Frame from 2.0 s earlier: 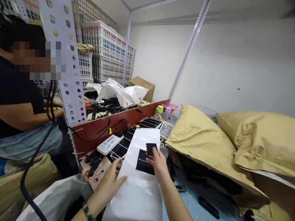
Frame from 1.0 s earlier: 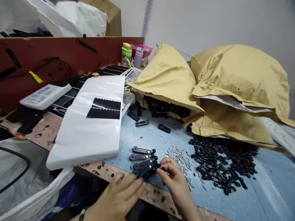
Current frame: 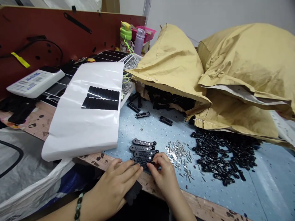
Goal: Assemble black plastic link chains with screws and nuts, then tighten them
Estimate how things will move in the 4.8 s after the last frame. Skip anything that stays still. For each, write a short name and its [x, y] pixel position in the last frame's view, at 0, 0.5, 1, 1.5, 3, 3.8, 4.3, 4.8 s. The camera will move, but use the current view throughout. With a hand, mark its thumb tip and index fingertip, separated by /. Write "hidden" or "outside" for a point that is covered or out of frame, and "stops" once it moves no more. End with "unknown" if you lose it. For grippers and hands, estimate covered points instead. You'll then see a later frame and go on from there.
strip of black adhesive pads: [133, 193] [130, 189] [127, 185] [131, 183] hidden [123, 171] [124, 171] [127, 170]
left hand: [123, 186]/[144, 169] [126, 178]/[144, 164] [123, 179]/[139, 165] [126, 178]/[140, 162] [125, 169]/[143, 153] [125, 164]/[136, 149] [127, 164]/[137, 149] [129, 164]/[139, 149]
right hand: [149, 160]/[152, 167] [145, 177]/[140, 178] [148, 156]/[148, 164] [144, 154]/[149, 162] [143, 156]/[146, 142] [143, 144]/[145, 151] [143, 144]/[144, 151] [143, 146]/[147, 152]

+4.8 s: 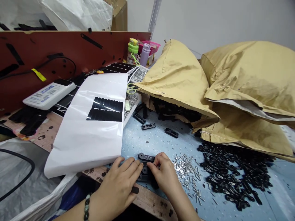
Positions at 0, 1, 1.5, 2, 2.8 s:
bunch of assembled black links: [146, 168] [146, 168] [146, 168] [154, 175] [157, 167]
left hand: [137, 182]/[146, 165] [143, 180]/[148, 159] [143, 178]/[148, 160] [145, 183]/[151, 156] [139, 179]/[153, 157]
right hand: [150, 161]/[155, 168] [155, 155]/[152, 157] [154, 154]/[151, 156] [170, 174]/[174, 163] [148, 183]/[150, 163]

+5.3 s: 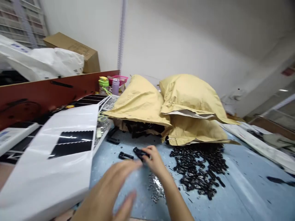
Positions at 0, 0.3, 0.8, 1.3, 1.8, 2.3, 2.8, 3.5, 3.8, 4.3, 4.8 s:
long black plastic link: [142, 154] [145, 163] [146, 161] [142, 169] [120, 162] [132, 179] [132, 178] [132, 179] [139, 179] stops
long black plastic link: [137, 151] [137, 151] [137, 151] [137, 151] [137, 151] [137, 151] [137, 151] [139, 152] [144, 158] [146, 160] [142, 160]
short black ball-end link: hidden hidden [155, 159] [146, 171] [130, 159] [139, 183] [138, 184] [137, 189] stops
short black ball-end link: hidden hidden hidden hidden hidden hidden hidden hidden [175, 153] [152, 161] [150, 159]
right hand: [143, 156]/[139, 150] [162, 156]/[160, 155] [159, 160]/[157, 158] [151, 172]/[146, 169] [140, 172]/[138, 173] [142, 184]/[138, 181] [144, 187]/[138, 184] [141, 160]/[140, 151] [169, 156]/[167, 152] [153, 163]/[150, 163] [153, 180]/[154, 167]

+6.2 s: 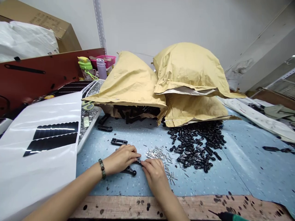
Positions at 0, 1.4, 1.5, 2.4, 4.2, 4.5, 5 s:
long black plastic link: [136, 161] [126, 165] stops
long black plastic link: [119, 142] [139, 143] [135, 141] [140, 157] [126, 159] stops
long black plastic link: [105, 128] [105, 128] [105, 128] [105, 128] [103, 129] [108, 143] [131, 136]
short black ball-end link: [140, 163] [136, 169] stops
short black ball-end link: hidden [145, 140] [143, 139] [144, 161] hidden hidden [135, 163]
left hand: [138, 159]/[143, 160] [144, 143]/[143, 146] [140, 142]/[138, 144] [140, 154]/[146, 155] [118, 152]/[123, 151] [111, 131]/[111, 129] [137, 135]/[138, 132]
right hand: [146, 166]/[141, 164] [147, 143]/[147, 140] [148, 153]/[147, 146] [147, 162]/[144, 162] [111, 128]/[110, 124] [120, 144]/[120, 139] [168, 132]/[166, 132]

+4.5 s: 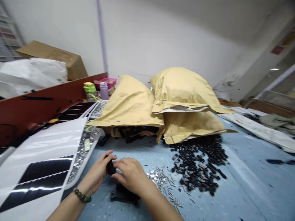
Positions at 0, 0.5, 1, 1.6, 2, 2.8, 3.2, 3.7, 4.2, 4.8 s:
long black plastic link: [111, 166] [135, 158] [146, 165] [134, 158] [137, 162] [140, 177] [135, 177] [132, 181] stops
long black plastic link: hidden hidden hidden hidden hidden hidden hidden hidden [144, 156] [143, 163]
short black ball-end link: hidden [171, 151] [151, 162] [141, 154] [145, 161] [144, 178] [140, 180] [141, 186] stops
left hand: [115, 155]/[114, 152] [140, 157]/[140, 154] [150, 166]/[150, 163] [139, 156]/[138, 158] [139, 162]/[140, 162] [141, 174]/[146, 175] [138, 173]/[142, 175] [130, 155]/[137, 148] [144, 158]/[145, 157] [149, 162]/[144, 167]
right hand: [123, 167]/[123, 162] [170, 151]/[168, 151] [153, 161]/[150, 164] [150, 177]/[149, 176] [149, 174]/[146, 170] [148, 178]/[145, 179] [144, 185]/[140, 180] [134, 139]/[134, 137] [162, 145]/[163, 143] [150, 159]/[148, 155]

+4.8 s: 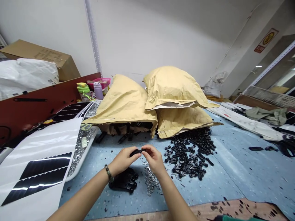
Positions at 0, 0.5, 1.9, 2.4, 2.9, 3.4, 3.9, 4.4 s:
long black plastic link: [135, 152] [127, 150] [124, 165] stops
short black ball-end link: [143, 150] [134, 147] [136, 170] [136, 170] [136, 170] [136, 170] [136, 170] hidden
left hand: [141, 153]/[138, 158] [130, 150]/[131, 152] [136, 150]/[135, 148] [128, 171]/[130, 173] [130, 171]/[132, 174] [155, 162]/[157, 167] [135, 162]/[137, 161] [117, 182]/[122, 182]
right hand: [143, 150]/[141, 148] [138, 160]/[139, 161] [141, 162]/[138, 162] [132, 167]/[129, 171] [149, 150]/[144, 151] [164, 162]/[163, 160] [146, 170]/[145, 165] [127, 178]/[122, 179]

